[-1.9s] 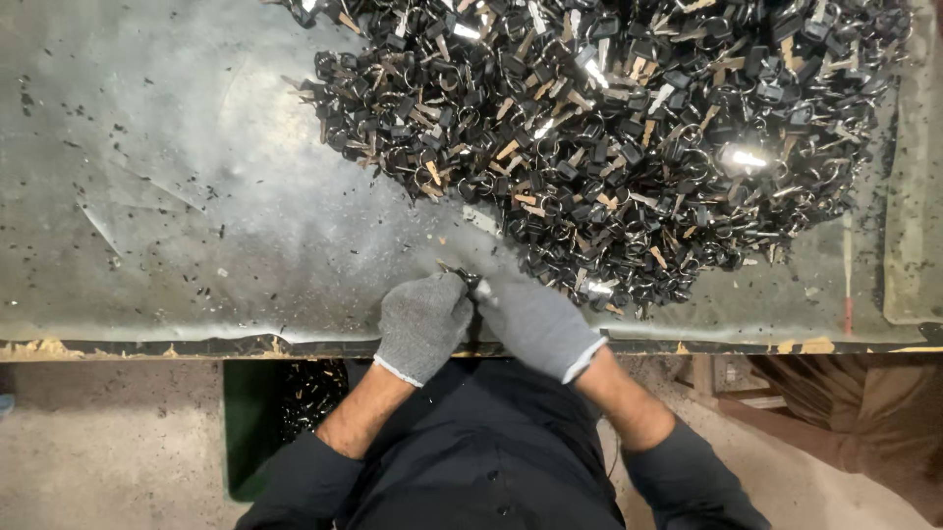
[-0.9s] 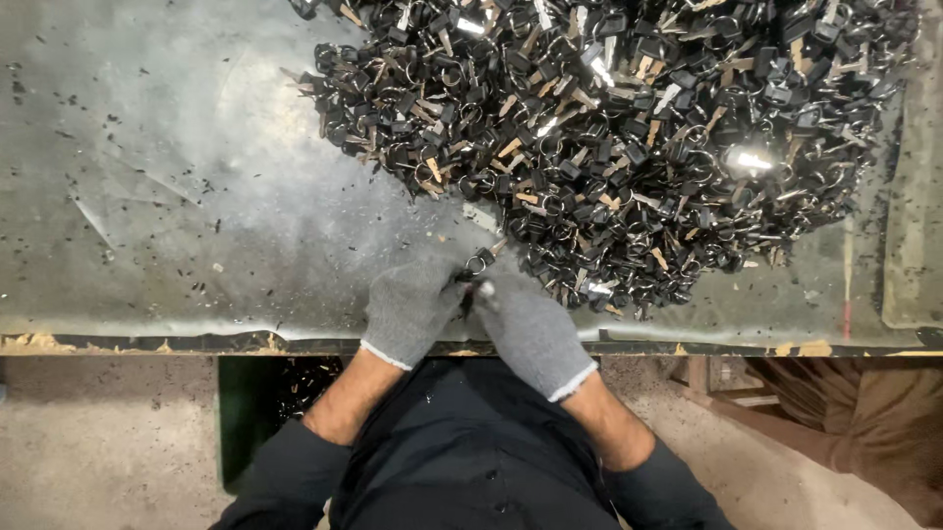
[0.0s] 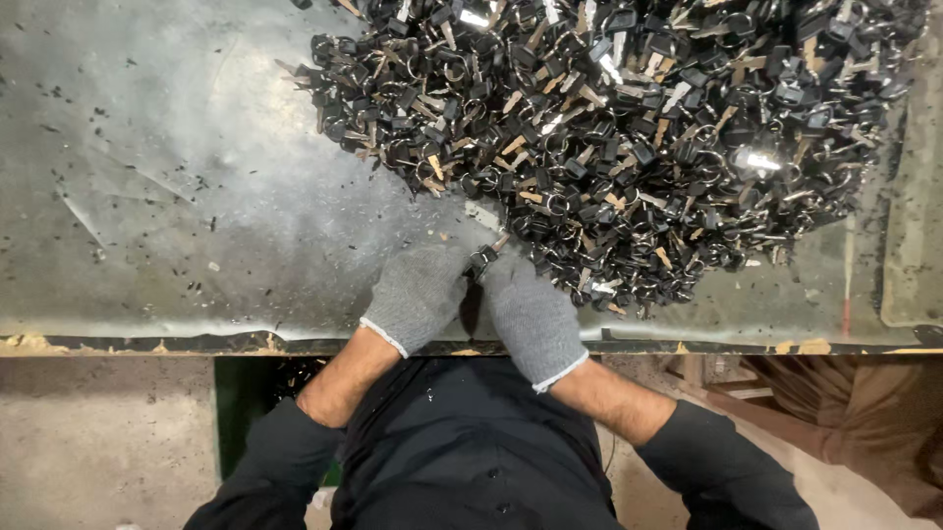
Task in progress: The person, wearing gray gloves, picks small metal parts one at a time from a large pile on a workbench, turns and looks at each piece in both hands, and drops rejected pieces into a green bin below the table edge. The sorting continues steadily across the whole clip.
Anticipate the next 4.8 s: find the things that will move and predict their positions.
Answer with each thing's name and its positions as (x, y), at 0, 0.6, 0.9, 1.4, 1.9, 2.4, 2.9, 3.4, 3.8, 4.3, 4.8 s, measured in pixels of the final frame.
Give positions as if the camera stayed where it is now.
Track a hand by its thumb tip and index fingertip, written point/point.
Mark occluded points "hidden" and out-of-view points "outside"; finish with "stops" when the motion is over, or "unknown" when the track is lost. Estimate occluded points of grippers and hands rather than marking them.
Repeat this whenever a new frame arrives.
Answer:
small metal trimming blade: hidden hidden (497, 279) (486, 282) (492, 273) (481, 279) stops
left hand: (461, 282)/(459, 270) (463, 288)/(464, 274) (463, 289)/(462, 274) (467, 289)/(470, 265) (461, 292)/(462, 262) (457, 292)/(460, 269) (463, 297)/(459, 293) (465, 296)/(454, 294) (460, 293)/(460, 277) (458, 294)/(473, 271) (479, 216)/(473, 185)
right hand: (510, 283)/(513, 255) (501, 290)/(510, 269) (503, 292)/(513, 259) (503, 291)/(512, 284) (490, 294)/(506, 278) (492, 292)/(501, 293) (487, 309)/(501, 273) (502, 294)/(513, 277) (488, 302)/(507, 296) (503, 291)/(507, 280) (483, 304)/(490, 261)

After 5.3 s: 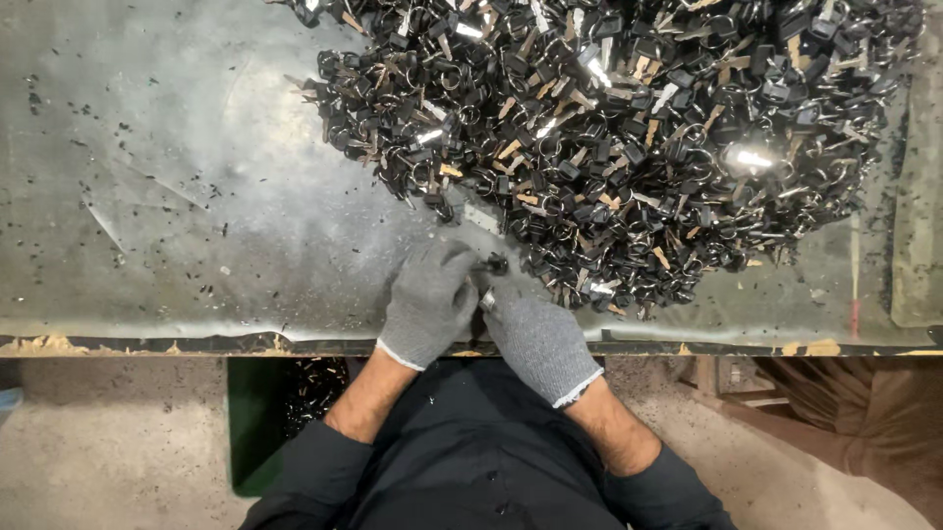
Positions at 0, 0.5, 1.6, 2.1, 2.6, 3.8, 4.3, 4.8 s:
black-headed keys on ring: (494, 265) (491, 275) (491, 268) (487, 266) (493, 263) (472, 281) (470, 267) (474, 251)
small metal trimming blade: (488, 300) (488, 312) (488, 285) (490, 278) (487, 279) (489, 290) (517, 283) (504, 282)
left hand: (462, 274)/(468, 256) (492, 285)/(494, 269) (469, 292)/(468, 279) (468, 290)/(468, 282) (467, 291)/(470, 272) (467, 304)/(453, 309) (471, 283)/(465, 264) (461, 282)/(472, 255)
right hand: (489, 318)/(500, 288) (492, 332)/(505, 296) (499, 298)/(509, 293) (504, 301)/(509, 291) (501, 293)/(508, 278) (485, 313)/(495, 304) (513, 297)/(531, 298) (501, 296)/(505, 279)

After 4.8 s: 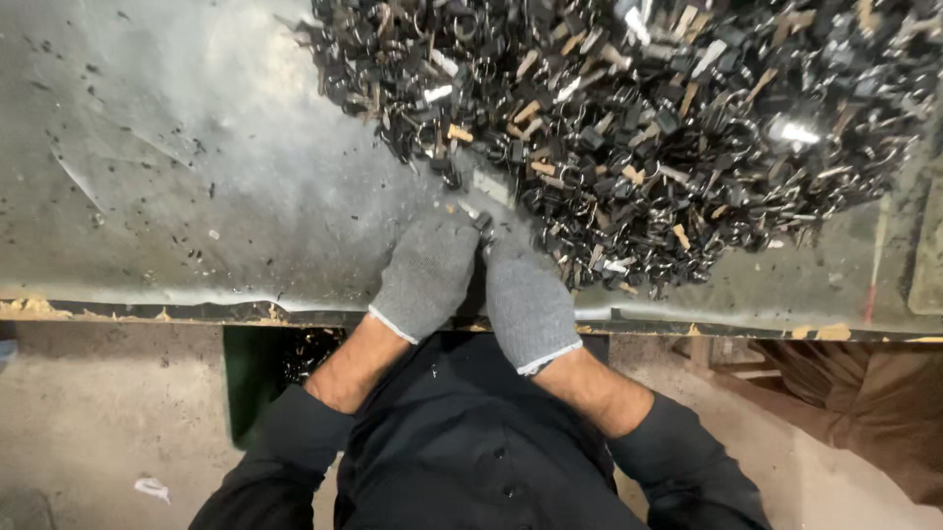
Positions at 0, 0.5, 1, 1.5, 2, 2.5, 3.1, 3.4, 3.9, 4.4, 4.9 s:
black-headed keys on ring: (480, 221) (498, 233) (480, 228) (484, 229) (492, 239) (481, 230) hidden hidden hidden hidden hidden
small metal trimming blade: (510, 254) (496, 253) (492, 247) (488, 258) (491, 272) (497, 254) (499, 275) (496, 277) (491, 280) (501, 256) (499, 240)
left hand: (466, 254)/(479, 226) (471, 256)/(473, 237) (469, 260)/(474, 238) (468, 263)/(481, 234) (466, 266)/(464, 245) (464, 268)/(468, 248) (506, 231)/(497, 205) (499, 262)/(492, 250) (492, 243)/(501, 208) (465, 251)/(469, 232) (464, 244)/(465, 224)
right hand: (507, 269)/(512, 251) (501, 267)/(518, 265) (497, 266)/(513, 257) (484, 276)/(495, 261) (509, 284)/(521, 258) (502, 267)/(520, 265) (503, 299)/(520, 254) (507, 312)/(513, 296) (497, 303)/(503, 247) (491, 277)/(512, 260) (495, 259)/(518, 254)

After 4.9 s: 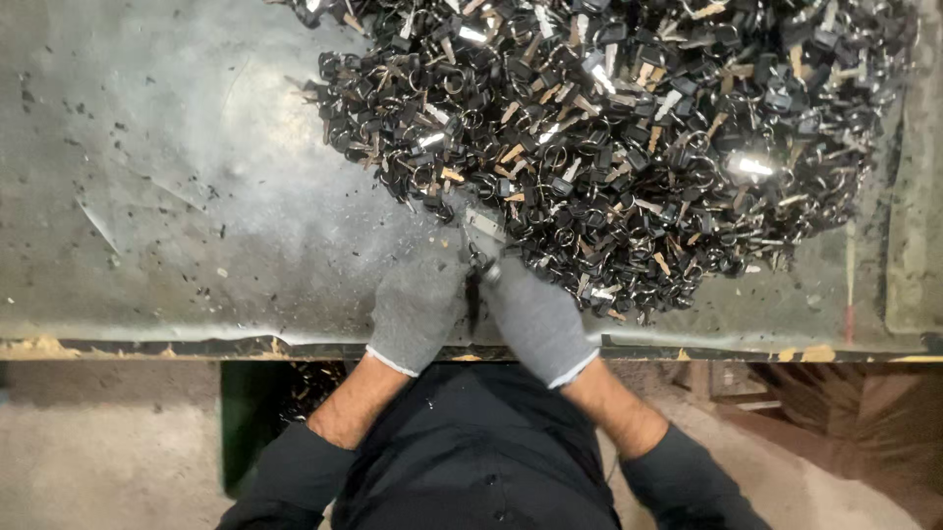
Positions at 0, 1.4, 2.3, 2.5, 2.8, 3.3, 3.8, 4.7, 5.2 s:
black-headed keys on ring: (476, 256) (477, 270) (478, 262) (483, 263) (476, 266) (478, 270) (474, 269) (473, 279) (467, 280)
small metal trimming blade: (492, 272) (492, 282) (488, 281) (489, 287) (489, 296) (490, 280) (492, 278) (485, 287) (482, 293)
left hand: (458, 277)/(459, 258) (468, 290)/(456, 279) (462, 286)/(461, 272) (469, 290)/(469, 280) (461, 288)/(466, 250) (459, 291)/(467, 268) (460, 292)/(465, 264) (458, 300)/(466, 281) (454, 305)/(463, 284)
right hand: (489, 290)/(511, 285) (489, 302)/(500, 299) (484, 304)/(501, 284) (501, 298)/(504, 275) (495, 299)/(500, 276) (496, 302)/(508, 293) (488, 296)/(503, 282) (503, 321)/(508, 302) (477, 312)/(488, 287)

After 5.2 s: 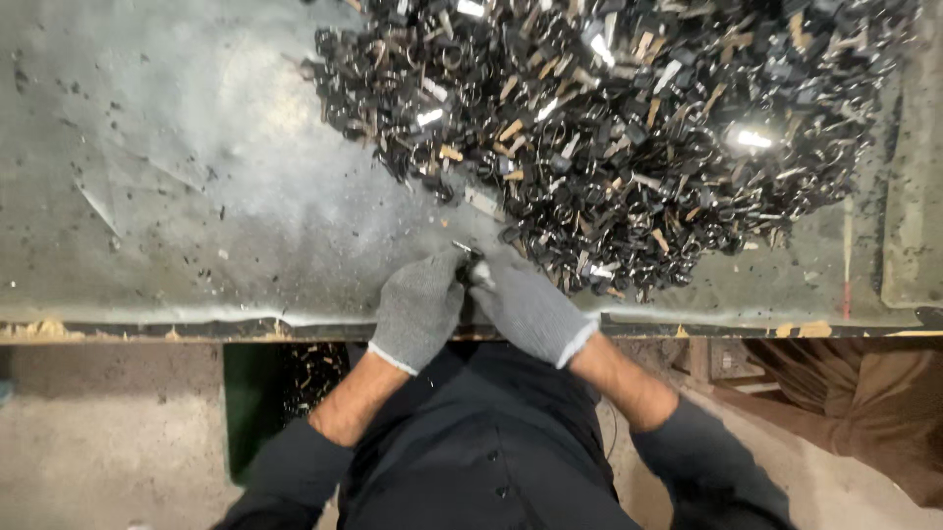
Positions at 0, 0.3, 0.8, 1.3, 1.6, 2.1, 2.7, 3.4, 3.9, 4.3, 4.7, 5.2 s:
small metal trimming blade: (482, 272) (484, 269) (512, 282) (495, 264) (500, 258) (508, 250) (505, 262) (502, 275) (478, 272) (490, 261) (486, 261) hidden
left hand: (455, 284)/(463, 264) (455, 290)/(452, 273) (499, 255)/(503, 240) (473, 269)/(471, 255) (469, 272)/(467, 263) (474, 272)/(473, 250) (462, 270)/(473, 250) (463, 278)/(465, 259) (461, 279)/(476, 255) (469, 277)/(470, 261) (464, 270)/(468, 258) (462, 268)/(476, 247)
right hand: (477, 291)/(488, 267) (491, 286)/(495, 266) (515, 301)/(521, 277) (491, 288)/(505, 247) (509, 283)/(515, 265) (500, 271)/(511, 258) (509, 283)/(508, 233) (499, 297)/(512, 280) (489, 287)/(497, 266) (500, 278)/(510, 262) (496, 271)/(505, 250) (502, 281)/(504, 260)

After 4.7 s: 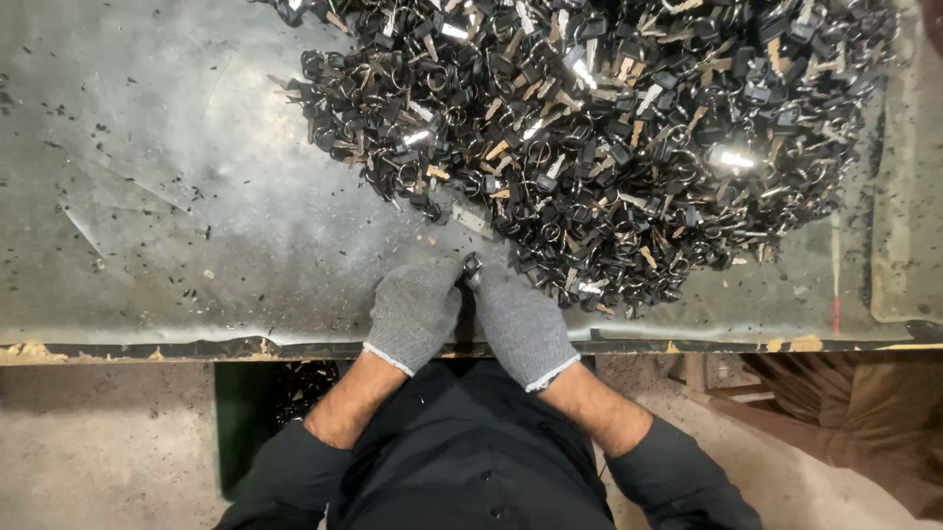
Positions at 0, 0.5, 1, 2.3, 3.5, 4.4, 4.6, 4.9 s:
black-headed keys on ring: hidden hidden hidden hidden hidden hidden (483, 266) (465, 252)
small metal trimming blade: (474, 278) hidden hidden (473, 294) (494, 300) (465, 334) (503, 281) (476, 280)
left hand: (453, 288)/(457, 275) (451, 286)/(465, 264) (494, 272)/(483, 252) (455, 299)/(465, 278) (381, 302)/(385, 299) (475, 284)/(469, 277) (462, 280)/(457, 269) (454, 287)/(454, 269)
right hand: (485, 289)/(494, 268) (491, 299)/(493, 278) (493, 328)/(502, 306) (493, 307)/(500, 296) (492, 314)/(503, 283) (469, 342)/(478, 278) (496, 298)/(520, 291) (472, 303)/(486, 272)

